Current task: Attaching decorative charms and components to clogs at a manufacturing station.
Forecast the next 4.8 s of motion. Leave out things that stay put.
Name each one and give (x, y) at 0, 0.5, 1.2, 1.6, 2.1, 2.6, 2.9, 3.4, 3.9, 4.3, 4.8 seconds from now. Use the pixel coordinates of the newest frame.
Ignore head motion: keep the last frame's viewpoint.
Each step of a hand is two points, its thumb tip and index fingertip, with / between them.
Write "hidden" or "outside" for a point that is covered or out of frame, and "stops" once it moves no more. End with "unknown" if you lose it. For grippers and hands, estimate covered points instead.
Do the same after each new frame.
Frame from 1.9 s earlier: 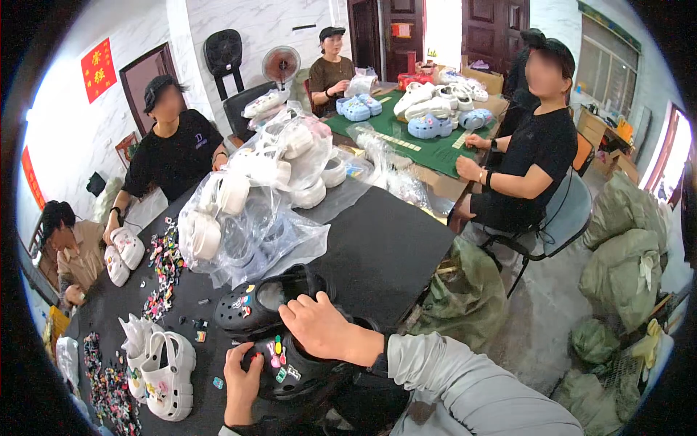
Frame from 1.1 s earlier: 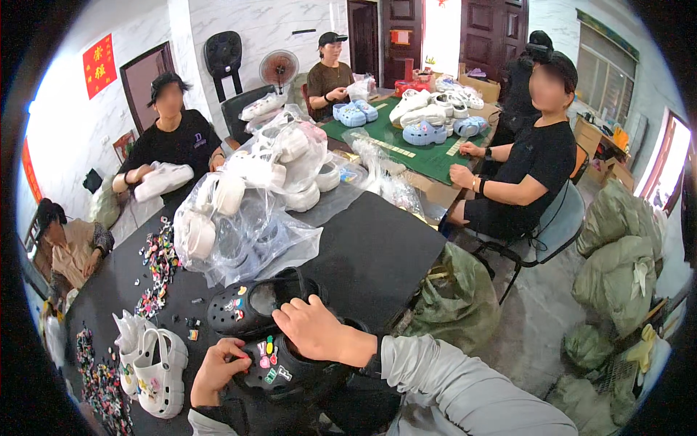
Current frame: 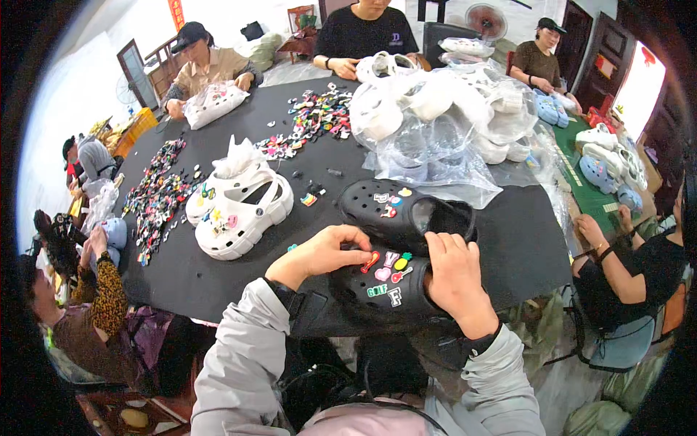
pair of black clogs with charms: (401, 251) (401, 250) (406, 248) (400, 246) (392, 252) (585, 256) (591, 249) (599, 206) stops
red shoe charm: (369, 262) (342, 241) (351, 251) (313, 239) (299, 244) (307, 242) stops
left hand: (368, 258)/(369, 253) (340, 239)/(344, 237) (353, 250)/(357, 246) (311, 234)/(312, 231) (289, 241)/(291, 238) (296, 283)/(287, 261) (305, 282)/(294, 257) (303, 291)/(288, 265) (310, 284)/(294, 254) (237, 230)/(224, 204) (229, 199)/(220, 183)
right hand: (434, 263)/(429, 236) (434, 266)/(431, 234) (440, 261)/(436, 232) (438, 260)/(431, 233) (440, 257)/(439, 252) (599, 283)/(603, 281) (612, 257)/(611, 258) (453, 267)/(461, 260) (415, 293)/(424, 280) (411, 289)/(422, 274) (405, 289)/(416, 274)

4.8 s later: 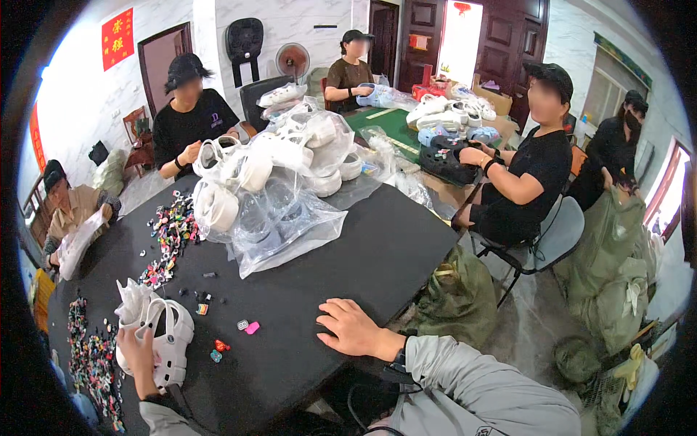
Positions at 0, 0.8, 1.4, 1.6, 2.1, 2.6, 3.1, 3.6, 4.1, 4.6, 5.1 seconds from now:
pair of white clogs with starfish charm: (156, 339) (159, 340) (265, 332) (306, 318) (317, 322) (312, 326) (313, 325) (315, 323) stops
crumpled plastic wad: (134, 300) (138, 302) (302, 295) (338, 279) (322, 278) (318, 281) (315, 279) (318, 287) (314, 286) (305, 287) (308, 285)
left hand: (145, 339)/(130, 327) (141, 339)/(136, 331) (254, 329)/(252, 322) (308, 317)/(305, 314) (317, 351)/(293, 310) (315, 368)/(275, 313) (312, 361)/(269, 306) (315, 359)/(271, 312) (317, 361)/(274, 314) (316, 362)/(271, 318) (315, 358)/(276, 310)
right hand: (320, 336)/(320, 320) (327, 332)/(325, 319) (367, 319)/(367, 285) (358, 302)/(355, 277) (338, 302)/(336, 279) (330, 336)/(331, 294) (321, 326)/(314, 290) (332, 323)/(325, 286) (333, 327)/(324, 288) (327, 329)/(311, 289) (334, 328)/(313, 289)

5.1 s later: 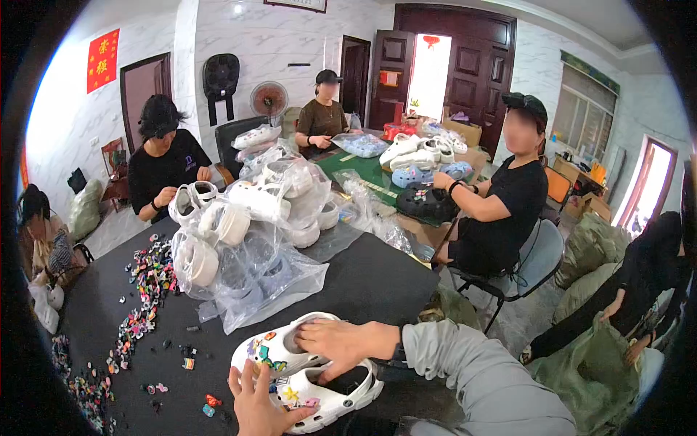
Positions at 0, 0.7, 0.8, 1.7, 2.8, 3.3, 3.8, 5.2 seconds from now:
pair of white clogs with starfish charm: (305, 371) (281, 383) (281, 386) (282, 384) (282, 387) (278, 386) (276, 384) (300, 375)
crumpled plastic wad: (294, 340) (307, 330) (306, 334) (311, 338) hidden hidden hidden hidden
teal square charm: (208, 410) (208, 410) (208, 410) (208, 406) (136, 379) stops
small pink charm: hidden hidden hidden hidden hidden hidden (149, 389) (261, 359)
left hand: (309, 408)/(265, 365) (241, 431)/(208, 415) outside/(206, 426) (212, 407)/(204, 406) (234, 403)/(227, 394) (195, 382)/(194, 379) (149, 389)/(144, 390) (260, 367)/(258, 358)
right hand: (324, 378)/(299, 341) (326, 364)/(313, 346) (327, 368)/(315, 350) (328, 368)/(320, 354) (334, 365)/(326, 357) (334, 362)/(325, 355) (329, 372)/(323, 360) (312, 376)/(316, 362)

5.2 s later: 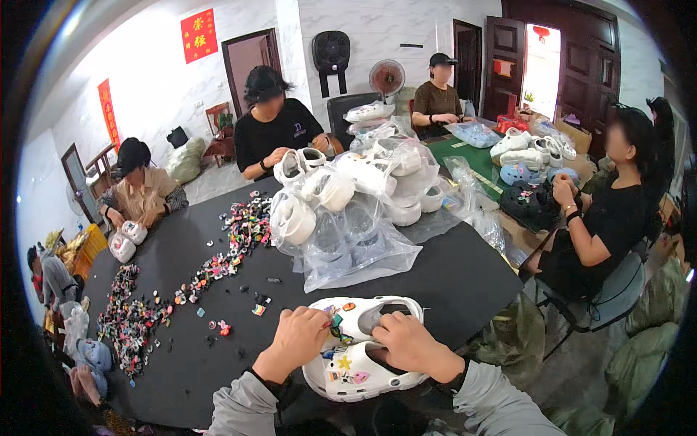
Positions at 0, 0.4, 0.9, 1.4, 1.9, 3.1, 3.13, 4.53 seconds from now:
pair of white clogs with starfish charm: (362, 347) (359, 344) (362, 348) (432, 322) (539, 248) (526, 207) stops
small pink charm: (330, 323) (331, 313) (341, 375) (373, 371) (344, 376) (236, 374) (227, 364) hidden
pair of white clogs with flower charm: (310, 204) (310, 204) (310, 204) (310, 204) (310, 204) (310, 204) (310, 204) (328, 220)
clear plastic shoe bag: (315, 202) (315, 202) (315, 202) (315, 202) (315, 202) (315, 202) (315, 202) (333, 227)
left hand: (327, 329)/(328, 321) (327, 325)/(328, 318) (343, 378)/(338, 371) (385, 373)/(373, 366) (350, 376)/(342, 371) (253, 367)/(247, 366) (234, 366)/(228, 365) (246, 379)/(237, 373)
right hand: (372, 352)/(381, 339) (373, 341)/(378, 331) (371, 349)/(373, 336) (454, 328)/(457, 316) (546, 240)/(551, 231) (399, 290)/(403, 275) (392, 284)/(396, 269) (369, 235)/(365, 227)

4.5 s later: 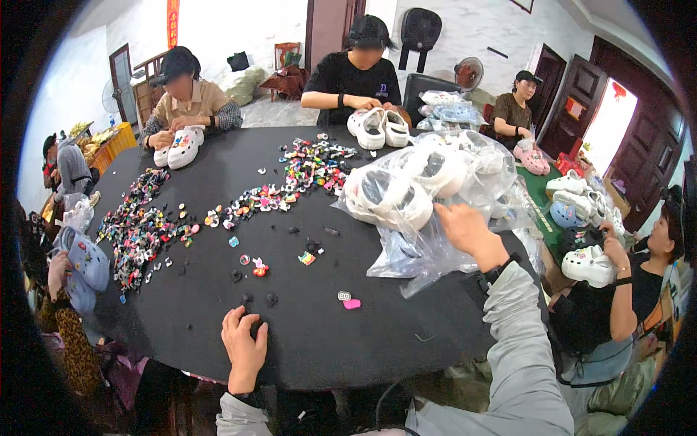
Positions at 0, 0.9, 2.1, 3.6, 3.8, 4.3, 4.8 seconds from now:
pair of white clogs with flower charm: (405, 190) (400, 192) (395, 275) (384, 315) (398, 332) (392, 338) (400, 328)
clear plastic shoe bag: (407, 198) (398, 190) (385, 280) (347, 315) (295, 325) (312, 318) (296, 303)
left hand: (262, 328)/(254, 319) (267, 328)/(259, 320) (260, 322)/(259, 318) (275, 338)/(278, 340) (191, 324)/(198, 323) (291, 328)/(274, 283) (268, 277)/(260, 273)
right hand: (446, 219)/(442, 210) (394, 177)/(402, 171) (483, 295)/(478, 282) (431, 333)/(433, 326) (447, 340)/(448, 332) (434, 345)/(432, 323) (438, 332)/(438, 322)

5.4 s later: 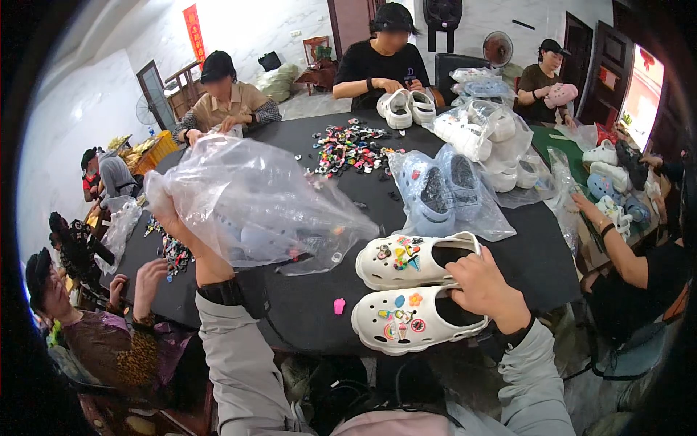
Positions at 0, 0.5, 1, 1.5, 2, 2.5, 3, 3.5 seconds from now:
pair of white clogs with flower charm: (416, 292) (433, 275) (433, 275) (433, 275) (433, 275) (415, 292) stops
clear plastic shoe bag: (256, 205) (399, 316) (349, 321) (365, 287) (394, 308) (444, 250) (451, 251) (438, 250)
left hand: (172, 193)/(180, 177) (388, 318)/(393, 296) (358, 312)/(385, 285) (350, 265)/(350, 237) (389, 309)/(395, 287) (395, 303)/(371, 263) (396, 307)/(357, 267) unknown
right hand: (454, 295)/(451, 272) (411, 320)/(427, 261) (395, 342)/(390, 297) (381, 332)/(373, 301) (406, 325)/(398, 298) (449, 262)/(448, 249) (460, 288)/(464, 254) (428, 278)/(434, 267)

